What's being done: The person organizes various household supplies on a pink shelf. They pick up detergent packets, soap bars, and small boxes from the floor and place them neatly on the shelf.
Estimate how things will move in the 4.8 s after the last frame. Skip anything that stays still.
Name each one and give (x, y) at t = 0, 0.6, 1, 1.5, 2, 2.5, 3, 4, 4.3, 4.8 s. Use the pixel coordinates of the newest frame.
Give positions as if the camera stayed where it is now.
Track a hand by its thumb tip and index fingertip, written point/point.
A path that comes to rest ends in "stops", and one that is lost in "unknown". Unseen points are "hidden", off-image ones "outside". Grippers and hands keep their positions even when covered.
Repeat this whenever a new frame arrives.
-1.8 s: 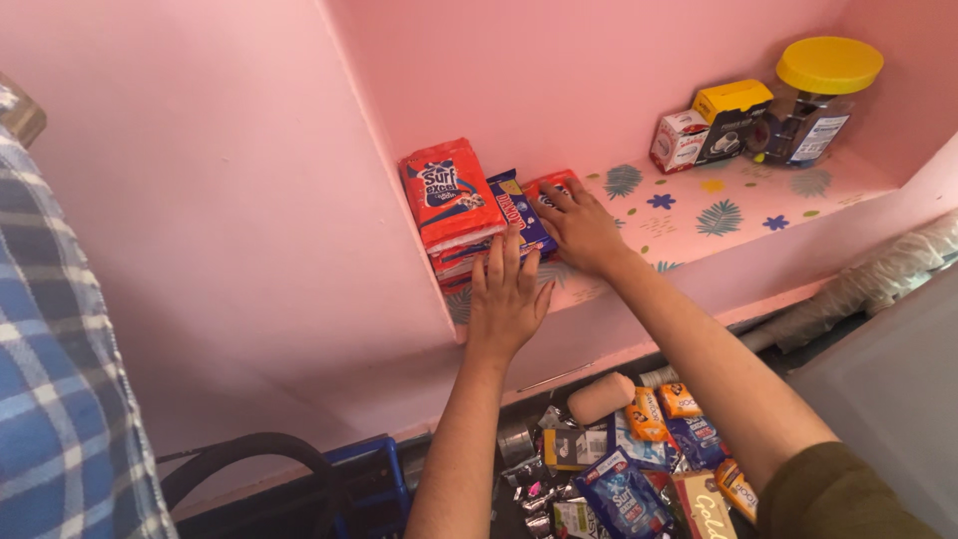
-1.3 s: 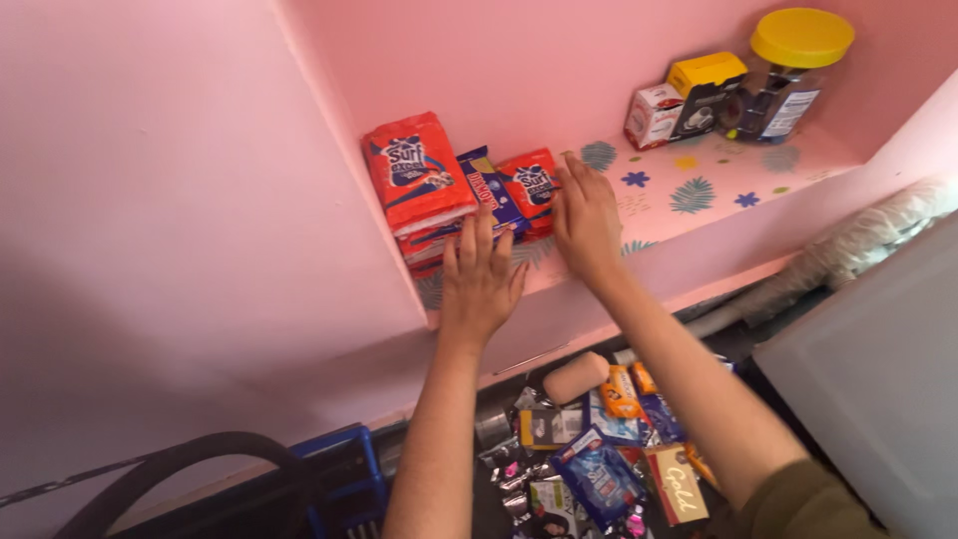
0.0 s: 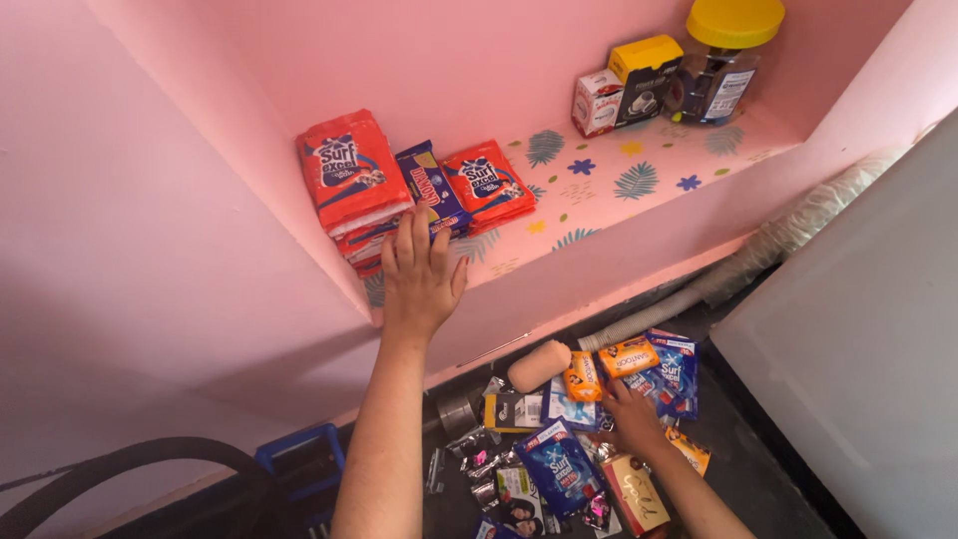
red Surf Excel detergent packet: hidden (614, 444) (632, 437) (656, 506) (571, 531) (549, 522) (519, 465) (343, 167) (341, 167) (345, 175)
left hand: (465, 259)/(442, 227) (462, 263)/(441, 230) (554, 435)/(537, 405) (597, 533)/(607, 525) (492, 534)/(557, 477) (491, 527)/(535, 463) (453, 480)/(509, 437) (314, 221)/(236, 181) (314, 217)/(239, 176) (522, 377)/(505, 334)
right hand: (593, 441)/(600, 399) (617, 447)/(618, 415) (656, 413)/(650, 406) (708, 487)/(711, 486) (599, 527)/(626, 467) outside/(544, 479) (565, 469)/(548, 464) (330, 170)/(331, 137) (327, 181)/(324, 140) (593, 425)/(594, 412)

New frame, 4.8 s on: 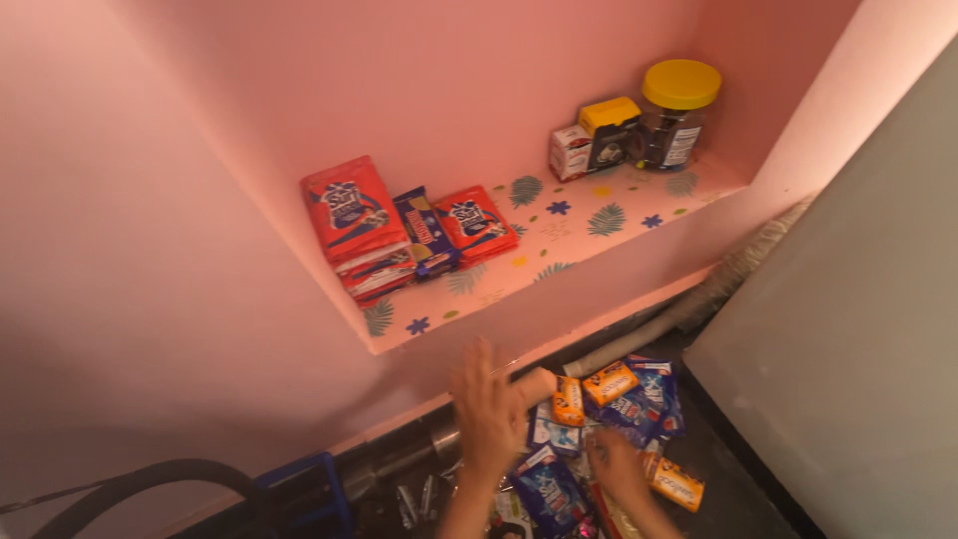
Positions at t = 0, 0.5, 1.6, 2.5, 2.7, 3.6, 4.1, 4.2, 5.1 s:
blue Surf Excel Matic packet: (555, 430) (560, 432) (564, 359) (472, 215) (471, 218) (480, 219) stops
blue Surf Excel Matic packet: (549, 491) (560, 496) (552, 494) (552, 494) (552, 494) (552, 494) (542, 498) (539, 500) (578, 321)
left hand: (518, 394)/(502, 354) (542, 474)/(530, 455) (496, 364)/(458, 327) (490, 289)/(460, 243) (489, 288)/(459, 241) (486, 288)/(469, 255) (488, 297)/(480, 267) stops
right hand: (584, 442)/(585, 430) (585, 454)/(580, 444) (589, 388)/(587, 356) (462, 231)/(450, 205) (454, 225)/(449, 205) (558, 392)/(562, 375) (562, 495)/(570, 479) (566, 502)/(570, 478) (594, 340)/(602, 312)

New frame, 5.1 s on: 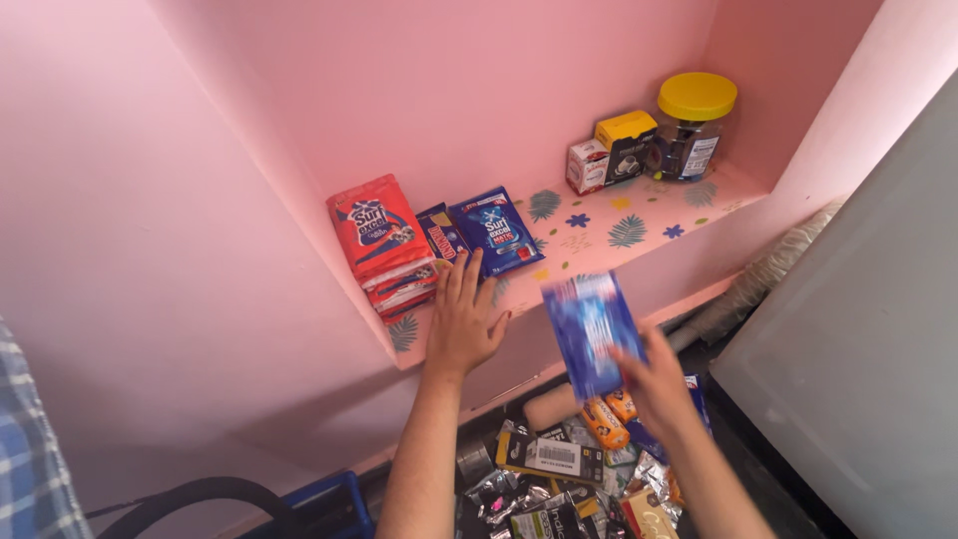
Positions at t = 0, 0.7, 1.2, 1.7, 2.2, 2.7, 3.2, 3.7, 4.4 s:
blue Surf Excel Matic packet: (596, 332) (483, 226) (484, 227) (487, 228) stops
blue Surf Excel Matic packet: (648, 436) (648, 436) (648, 436) (648, 436) (648, 436) (648, 436) (648, 436) (658, 428) (673, 450)
right hand: (613, 352)/(620, 323) (489, 234)/(495, 204) (483, 242)/(512, 210) (491, 228)/(502, 196) (501, 209)/(514, 189) (509, 211)/(508, 204) (607, 358)/(604, 356) (674, 443)/(678, 442) (703, 455)/(714, 443)

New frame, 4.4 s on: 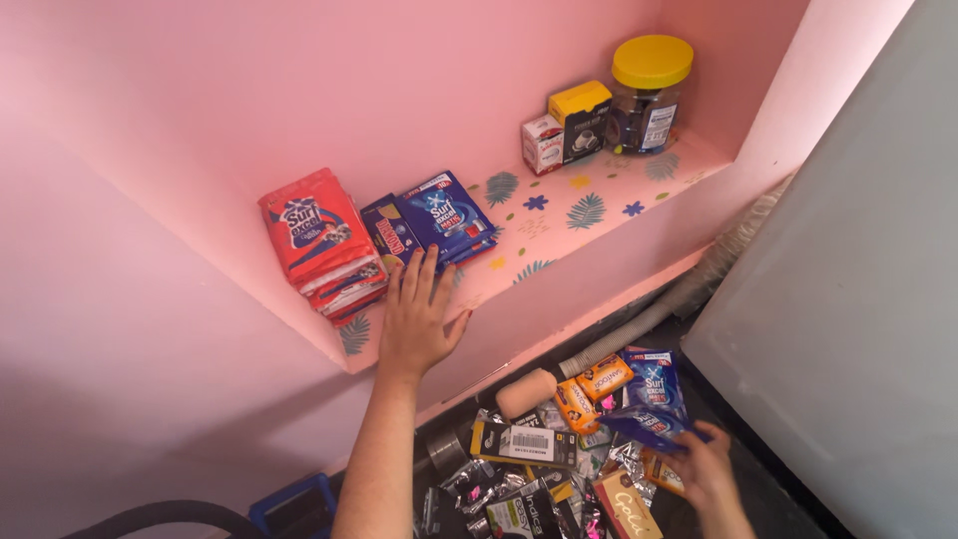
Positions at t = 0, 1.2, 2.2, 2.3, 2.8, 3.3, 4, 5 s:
blue Surf Excel Matic packet: (648, 428) (438, 212) (437, 215) (437, 215) (437, 215) (437, 215) (437, 215) hidden
blue Surf Excel Matic packet: (654, 383) (654, 383) (654, 383) (651, 387) (663, 409) (626, 402) (447, 206) (437, 208)
right hand: (679, 429)/(691, 417) (424, 219)/(416, 194) (642, 406)/(662, 383) (657, 407)/(683, 394) (665, 398)/(663, 395) (637, 412)/(662, 383) (456, 205)/(452, 173) (546, 316)/(553, 284)

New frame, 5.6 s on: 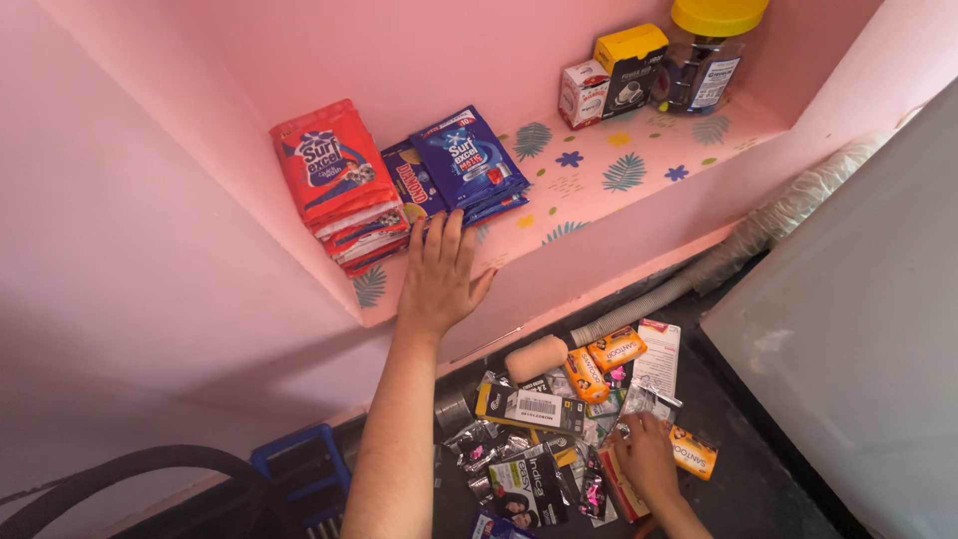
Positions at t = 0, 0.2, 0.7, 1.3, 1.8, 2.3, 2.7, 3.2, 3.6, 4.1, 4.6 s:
orange Santoor soap bar: (585, 376) (585, 374) (591, 381) (554, 283) (423, 190) (417, 189) (405, 167) stops
gold and red soap box: (623, 482) (623, 482) (623, 482) (623, 482) (623, 482) (623, 482) (623, 482) (623, 482) (623, 482) (623, 482) (622, 427)
left hand: (494, 271)/(467, 227) (493, 272)/(466, 227) (493, 273)/(468, 229) (491, 269)/(464, 246) (480, 259)/(459, 237) (480, 258)/(458, 233) (483, 258)/(460, 230) (479, 259)/(459, 232) (482, 265)/(462, 220) (481, 265)/(457, 213) (481, 268)/(454, 216)
right hand: (616, 436)/(623, 419) (586, 401)/(604, 370) (612, 393)/(610, 385) (585, 312)/(578, 284) (438, 220)/(439, 186) (456, 230)/(424, 184) (429, 193)/(417, 169) (460, 188)/(470, 139) (462, 194)/(459, 147) (619, 454)/(610, 410) (614, 446)/(657, 394)

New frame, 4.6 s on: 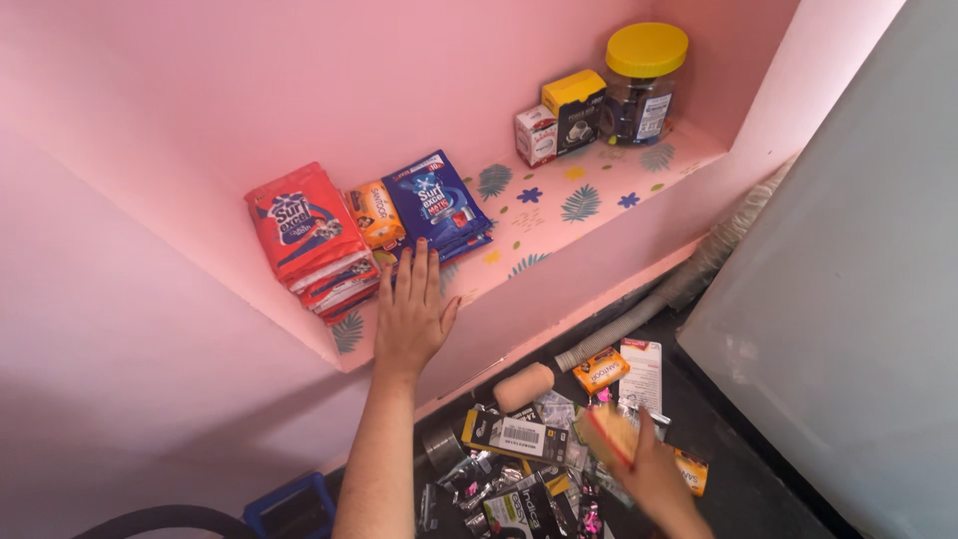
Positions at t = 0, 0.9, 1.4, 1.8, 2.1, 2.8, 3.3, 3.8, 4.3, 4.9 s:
gold and red soap box: (611, 440) (476, 190) stops
orange Santoor soap bar: (687, 472) (687, 472) (687, 472) (687, 472) (660, 459) (506, 175) (471, 173) stops
right hand: (610, 461)/(646, 405) (502, 228)/(491, 191) (518, 228)/(520, 168) (672, 481)/(675, 439) (675, 484)/(677, 446) (499, 189)/(535, 161) (496, 194)/(493, 165) (551, 251)/(564, 212) (672, 410)/(670, 393) (614, 401)/(611, 369)

